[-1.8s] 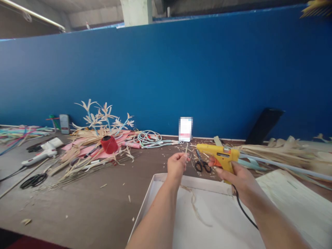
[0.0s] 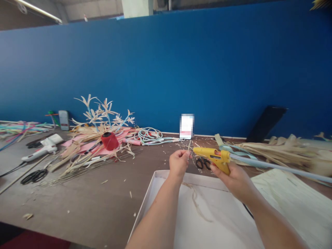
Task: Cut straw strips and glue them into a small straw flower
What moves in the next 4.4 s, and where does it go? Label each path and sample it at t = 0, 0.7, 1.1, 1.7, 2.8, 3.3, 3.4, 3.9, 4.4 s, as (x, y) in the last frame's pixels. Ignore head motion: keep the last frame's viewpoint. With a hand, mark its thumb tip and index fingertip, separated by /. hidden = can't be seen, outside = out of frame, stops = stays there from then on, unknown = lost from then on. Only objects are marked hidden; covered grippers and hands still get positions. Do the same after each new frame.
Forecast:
yellow hot glue gun: (215, 156) (220, 154) (222, 153) (222, 153) (284, 160) hidden hidden hidden (296, 193)
thin straw strip: (189, 147) (191, 148) (192, 148) (192, 148) (193, 150) (195, 149) stops
left hand: (189, 151)/(191, 154) (192, 152)/(192, 155) (192, 153)/(193, 156) (191, 153)/(193, 157) (192, 153)/(193, 158) (194, 154)/(194, 158) stops
right hand: (212, 165)/(211, 157) (216, 163)/(215, 157) (217, 162)/(217, 157) (217, 162)/(216, 156) (269, 164)/(271, 165) unknown

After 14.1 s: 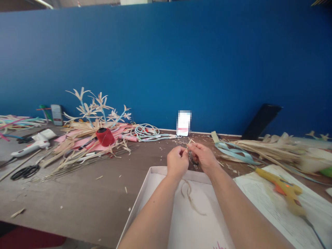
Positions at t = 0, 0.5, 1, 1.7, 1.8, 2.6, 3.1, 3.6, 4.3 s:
right hand: (190, 145)/(189, 147) (191, 145)/(189, 149) (191, 145)/(189, 149) (192, 143)/(189, 148) (193, 142)/(189, 147) (196, 141)/(194, 143) (196, 142)/(192, 141) (195, 141)/(192, 141) (198, 139)/(190, 139)

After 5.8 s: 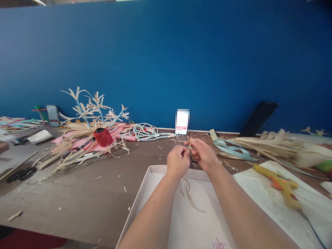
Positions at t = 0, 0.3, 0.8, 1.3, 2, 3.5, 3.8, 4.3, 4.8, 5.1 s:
right hand: (193, 140)/(190, 142) (192, 140)/(188, 141) (192, 141)/(190, 144) (190, 141)/(189, 146) (190, 139)/(189, 145) (193, 138)/(192, 142) (188, 142)/(183, 144) (186, 144)/(185, 147) (186, 144)/(184, 147) (195, 139)/(190, 139)

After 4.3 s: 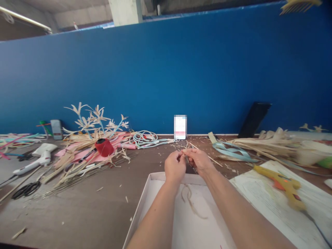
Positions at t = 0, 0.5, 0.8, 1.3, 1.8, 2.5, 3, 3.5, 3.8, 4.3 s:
thin straw strip: (183, 154) (183, 152) (187, 148) (189, 150) (190, 153) (190, 151) (190, 152) (190, 152) (190, 152) (176, 146)
left hand: (183, 155)/(185, 156) (183, 154)/(185, 156) (184, 155)/(187, 157) (186, 157)/(188, 158) (189, 159)/(191, 161) (188, 159)/(190, 161) (188, 159)/(190, 161) (188, 158)/(189, 160) (188, 158)/(189, 161) (176, 152)/(178, 153)
right hand: (184, 150)/(183, 152) (184, 149)/(183, 152) (192, 144)/(188, 144) (194, 143)/(189, 146) (193, 143)/(194, 149) (196, 141)/(190, 145) (193, 145)/(194, 150) (192, 146)/(194, 148) (192, 145)/(192, 148) (191, 146)/(191, 150)

